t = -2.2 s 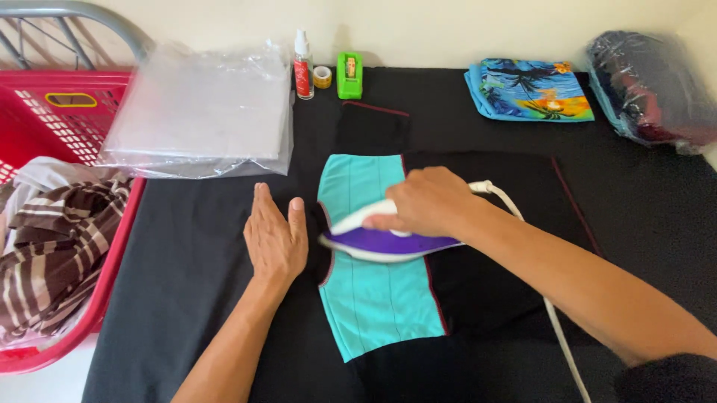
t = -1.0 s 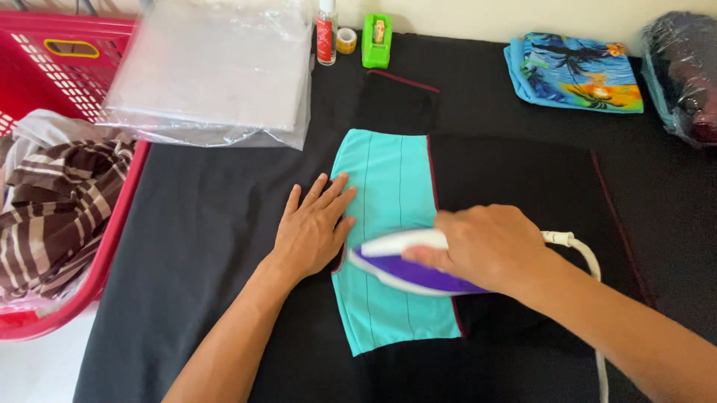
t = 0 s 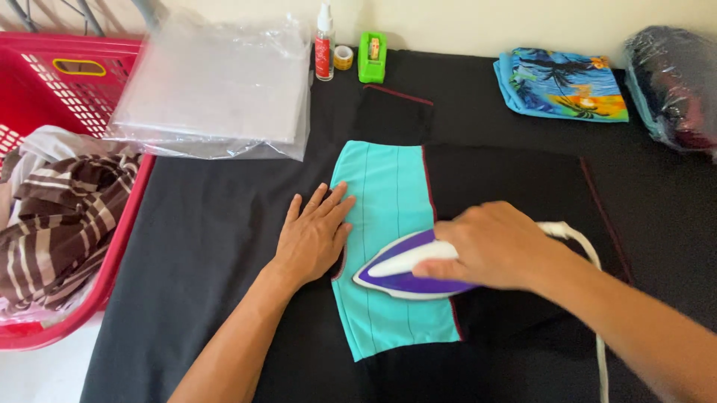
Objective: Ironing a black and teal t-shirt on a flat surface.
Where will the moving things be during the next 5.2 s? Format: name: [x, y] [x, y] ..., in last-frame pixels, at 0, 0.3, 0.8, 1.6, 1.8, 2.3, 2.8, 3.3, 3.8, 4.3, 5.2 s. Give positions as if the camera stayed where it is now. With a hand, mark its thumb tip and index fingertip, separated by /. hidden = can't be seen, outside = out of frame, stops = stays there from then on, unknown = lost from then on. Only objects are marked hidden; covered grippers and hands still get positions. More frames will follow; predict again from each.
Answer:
purple and white iron: [435, 264] [414, 279] [410, 294] [403, 300] [397, 299] [392, 305] [399, 306] [524, 294] [558, 307] [524, 312] [611, 354]
left hand: [349, 226]/[351, 198] [347, 225]/[349, 197] [348, 226]/[349, 197] [348, 226]/[350, 197] [347, 225]/[349, 197] [348, 226]/[349, 197] [349, 226]/[351, 198] [359, 237]/[352, 195] [418, 390]/[394, 310] [419, 393]/[396, 314] [457, 395]/[457, 328]
right hand: [417, 281]/[454, 258] [396, 302]/[431, 275] [395, 306]/[433, 279] [392, 331]/[422, 290] [386, 332]/[417, 292] [379, 337]/[413, 294] [388, 333]/[429, 301] [520, 302]/[554, 286] [557, 315]/[583, 295] [519, 330]/[540, 303] [616, 370]/[645, 342]

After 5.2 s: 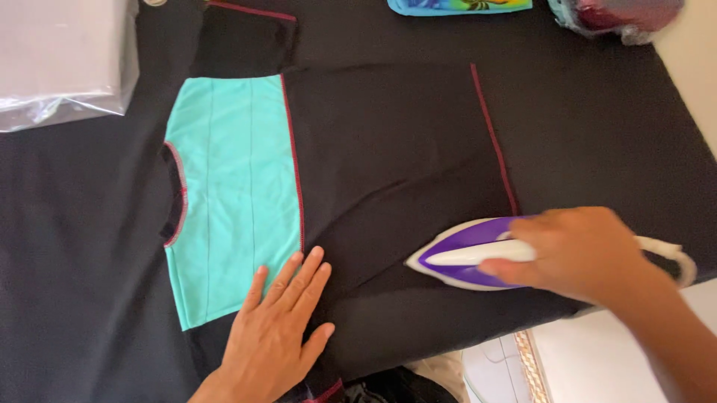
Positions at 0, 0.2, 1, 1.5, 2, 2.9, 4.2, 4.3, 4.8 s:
purple and white iron: [488, 254] [419, 261] [434, 273] [566, 215] [388, 147] [422, 136] [505, 90] [457, 85] [417, 149]
left hand: [331, 325]/[323, 260] [326, 326]/[316, 260] [324, 329]/[314, 265] [306, 329]/[290, 254] [245, 189]/[212, 143] stops
right hand: [488, 269]/[522, 235] [407, 293]/[444, 253] [432, 306]/[461, 268] [572, 216]/[616, 203] [362, 140]/[408, 128] [408, 128]/[445, 119] [490, 67]/[524, 72] [441, 63]/[475, 69] [406, 142]/[442, 130]

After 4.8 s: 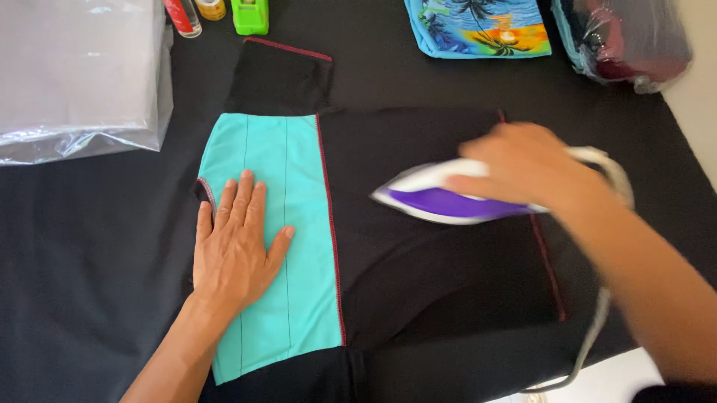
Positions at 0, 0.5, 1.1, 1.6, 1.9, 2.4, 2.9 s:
purple and white iron: [457, 194] [407, 225] [465, 192] [449, 204] [548, 216] [430, 259] [492, 236]
right hand: [448, 187]/[480, 175] [401, 243]/[424, 207] [460, 198]/[487, 175] [439, 207]/[471, 191] [551, 216]/[586, 206] [428, 286]/[451, 245] [496, 248]/[521, 219]

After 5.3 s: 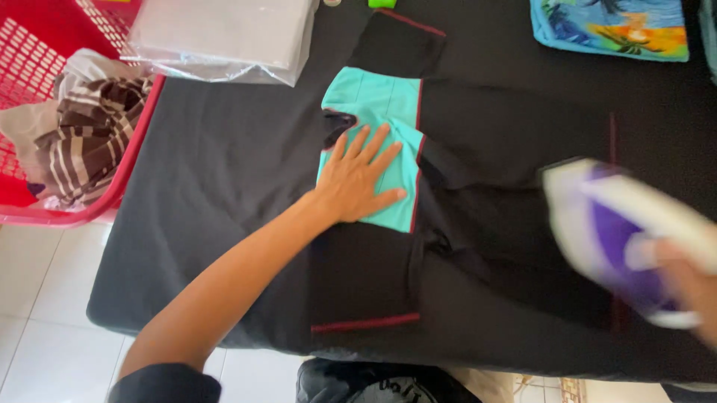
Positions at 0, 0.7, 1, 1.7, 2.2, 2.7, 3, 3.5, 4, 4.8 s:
purple and white iron: [630, 241] [380, 249] [367, 242] [398, 303] [373, 268] outside outside outside stops
black and teal t-shirt: [454, 185] [459, 183] [459, 183] [459, 183] [459, 183] [459, 183] [459, 183] [464, 182] [446, 205] [458, 190]
left hand: [402, 194]/[396, 142] [348, 163]/[345, 127] [349, 163]/[345, 126] [349, 162]/[344, 125] [349, 163]/[345, 126] [335, 165]/[330, 123] [330, 222]/[324, 178] [334, 298]/[339, 280] [312, 336]/[308, 333] [322, 210]/[301, 191]
right hand: [636, 293]/[668, 279] [361, 250]/[414, 244] [349, 249]/[399, 236] [389, 312]/[428, 284] [359, 292]/[396, 260] outside outside outside [605, 334]/[605, 316] [634, 249]/[680, 227]

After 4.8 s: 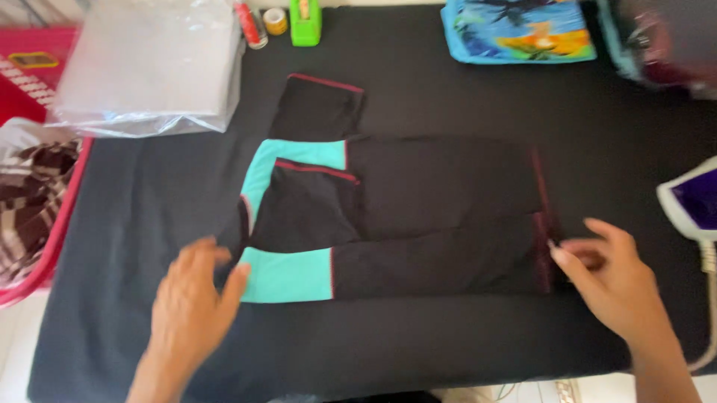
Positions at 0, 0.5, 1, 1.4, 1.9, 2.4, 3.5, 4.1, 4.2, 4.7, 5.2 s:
purple and white iron: [695, 201] [695, 201] [695, 201] [695, 201] [695, 201] [695, 201] outside [429, 258] [464, 252] [689, 258] [433, 264]
black and teal t-shirt: [390, 218] [394, 227] [383, 226] [378, 225] [382, 232] [390, 238] [405, 214] stops
left hand: [244, 268]/[220, 251] [235, 292]/[221, 298] [283, 299]/[260, 256] [288, 291]/[261, 248] [293, 295]/[261, 250] [292, 173]/[255, 141] [331, 242]/[309, 193] [330, 239]/[309, 194] [331, 239]/[310, 194] [333, 240]/[314, 195] [326, 241]/[304, 195]
right hand: [561, 253]/[600, 224] [574, 279]/[593, 266] [577, 284]/[585, 279] [558, 303]/[572, 314] [539, 279]/[555, 274] [533, 173]/[563, 163] outside [385, 263]/[405, 246] [434, 246]/[453, 234] [674, 224]/outside [421, 264]/[442, 243]

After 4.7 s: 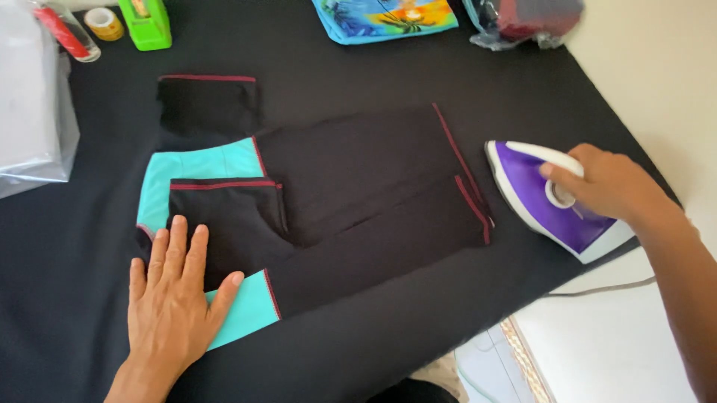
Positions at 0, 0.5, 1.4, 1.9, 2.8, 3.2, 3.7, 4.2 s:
purple and white iron: [555, 199] [354, 269] [237, 215] [244, 175] [197, 228] [179, 220] [177, 226] [236, 189]
left hand: [238, 274]/[201, 228] [230, 278]/[188, 232] [197, 326]/[93, 258] [198, 328]/[100, 260] [162, 331]/[46, 258] [21, 273]/outside stops
right hand: [540, 175]/[572, 172] [339, 279]/[356, 246] [171, 232]/[219, 198] [175, 174]/[224, 150] [126, 243]/[171, 205] [99, 239]/[152, 203] [98, 235]/[155, 203] [167, 185]/[218, 160]

